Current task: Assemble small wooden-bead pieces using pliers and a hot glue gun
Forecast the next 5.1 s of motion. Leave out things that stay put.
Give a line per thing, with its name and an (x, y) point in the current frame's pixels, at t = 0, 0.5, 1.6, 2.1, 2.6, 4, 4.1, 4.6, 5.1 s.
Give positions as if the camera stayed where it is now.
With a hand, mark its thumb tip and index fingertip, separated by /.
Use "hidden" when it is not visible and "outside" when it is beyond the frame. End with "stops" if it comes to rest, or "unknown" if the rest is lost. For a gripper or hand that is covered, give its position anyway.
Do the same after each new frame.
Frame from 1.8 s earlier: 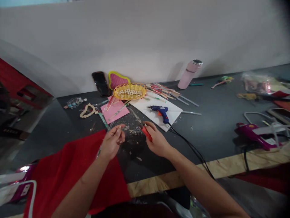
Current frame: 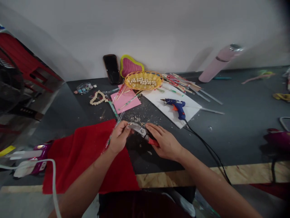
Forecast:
left hand: (130, 127)/(131, 129) (130, 127)/(131, 130) (133, 128)/(135, 130) (133, 129)/(135, 131) (134, 129)/(136, 132) (133, 129)/(136, 129) (133, 129)/(136, 129) (134, 129)/(138, 133) (133, 129)/(137, 133)

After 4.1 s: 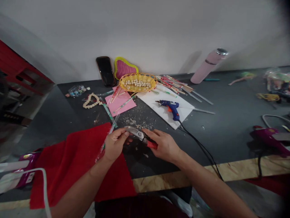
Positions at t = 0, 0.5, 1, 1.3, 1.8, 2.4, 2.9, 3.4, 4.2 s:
red-handled cutting pliers: (143, 137) (145, 137) (144, 137) (146, 138) (143, 135) (143, 137) (147, 130) (151, 127) (151, 129)
short wooden stick: hidden hidden hidden (128, 132) hidden hidden (130, 129) (124, 125) (123, 124)
left hand: (129, 132)/(131, 132) (129, 132)/(133, 136) (129, 132)/(132, 136) (129, 135)/(131, 138) (130, 131)/(132, 131) (129, 132)/(131, 134) (129, 131)/(131, 132) (126, 127)/(127, 128) (124, 127)/(126, 126)
right hand: (151, 144)/(143, 129) (152, 143)/(143, 129) (151, 143)/(143, 128) (153, 144)/(143, 129) (151, 142)/(143, 127) (151, 145)/(143, 130) (153, 136)/(148, 123) (152, 133)/(155, 128) (153, 136)/(150, 133)

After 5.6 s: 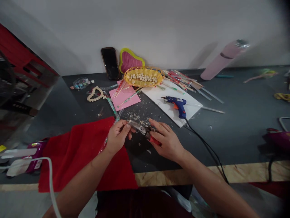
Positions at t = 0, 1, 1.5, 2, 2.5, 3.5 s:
left hand: (130, 125)/(132, 128) (131, 128)/(133, 132) (133, 129)/(133, 133) (132, 127)/(134, 130) (132, 127)/(133, 129) (129, 122)/(129, 120)
right hand: (152, 138)/(149, 136) (154, 141)/(146, 128) (156, 141)/(147, 127) (156, 141)/(147, 128) (156, 138)/(149, 124) (152, 135)/(152, 125)

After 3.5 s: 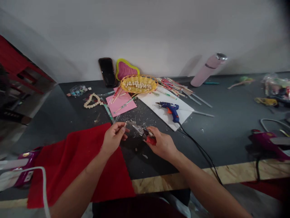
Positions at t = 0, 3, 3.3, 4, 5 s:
red-handled cutting pliers: (144, 134) (85, 119) stops
short wooden stick: (125, 125) (132, 127) stops
right hand: (148, 140)/(148, 129) (146, 128)/(142, 127) (145, 126)/(141, 126) (150, 130)/(144, 129) (154, 124)/(149, 122)

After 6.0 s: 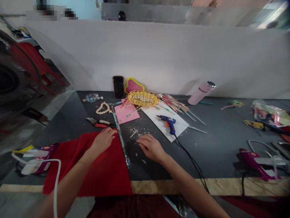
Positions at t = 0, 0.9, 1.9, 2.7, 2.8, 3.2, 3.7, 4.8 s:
red-handled cutting pliers: (97, 123) (97, 123) (97, 123) (97, 123) (97, 123) (97, 123) (102, 112) (154, 127)
short wooden stick: (134, 134) (134, 134) (134, 129) (106, 123) (104, 124) (97, 122) (95, 122) (130, 130)
left hand: (114, 136)/(118, 133) (125, 134)/(128, 130) (133, 130)/(135, 128) (107, 125)/(107, 122) (105, 126)/(104, 122) (95, 125)/(91, 119) (92, 126)/(92, 123) (133, 133)/(136, 122)

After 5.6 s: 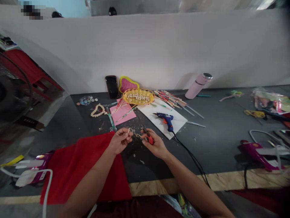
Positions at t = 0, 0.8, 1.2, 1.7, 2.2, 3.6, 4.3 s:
short wooden stick: (129, 131) (140, 139) (141, 141) (141, 141) (140, 144) (141, 142) hidden
left hand: (129, 134)/(129, 131) (141, 141)/(141, 136) (142, 141)/(142, 140) (140, 143)/(142, 143) (133, 139)/(136, 140) (138, 144)/(141, 140) (147, 153)/(149, 152)

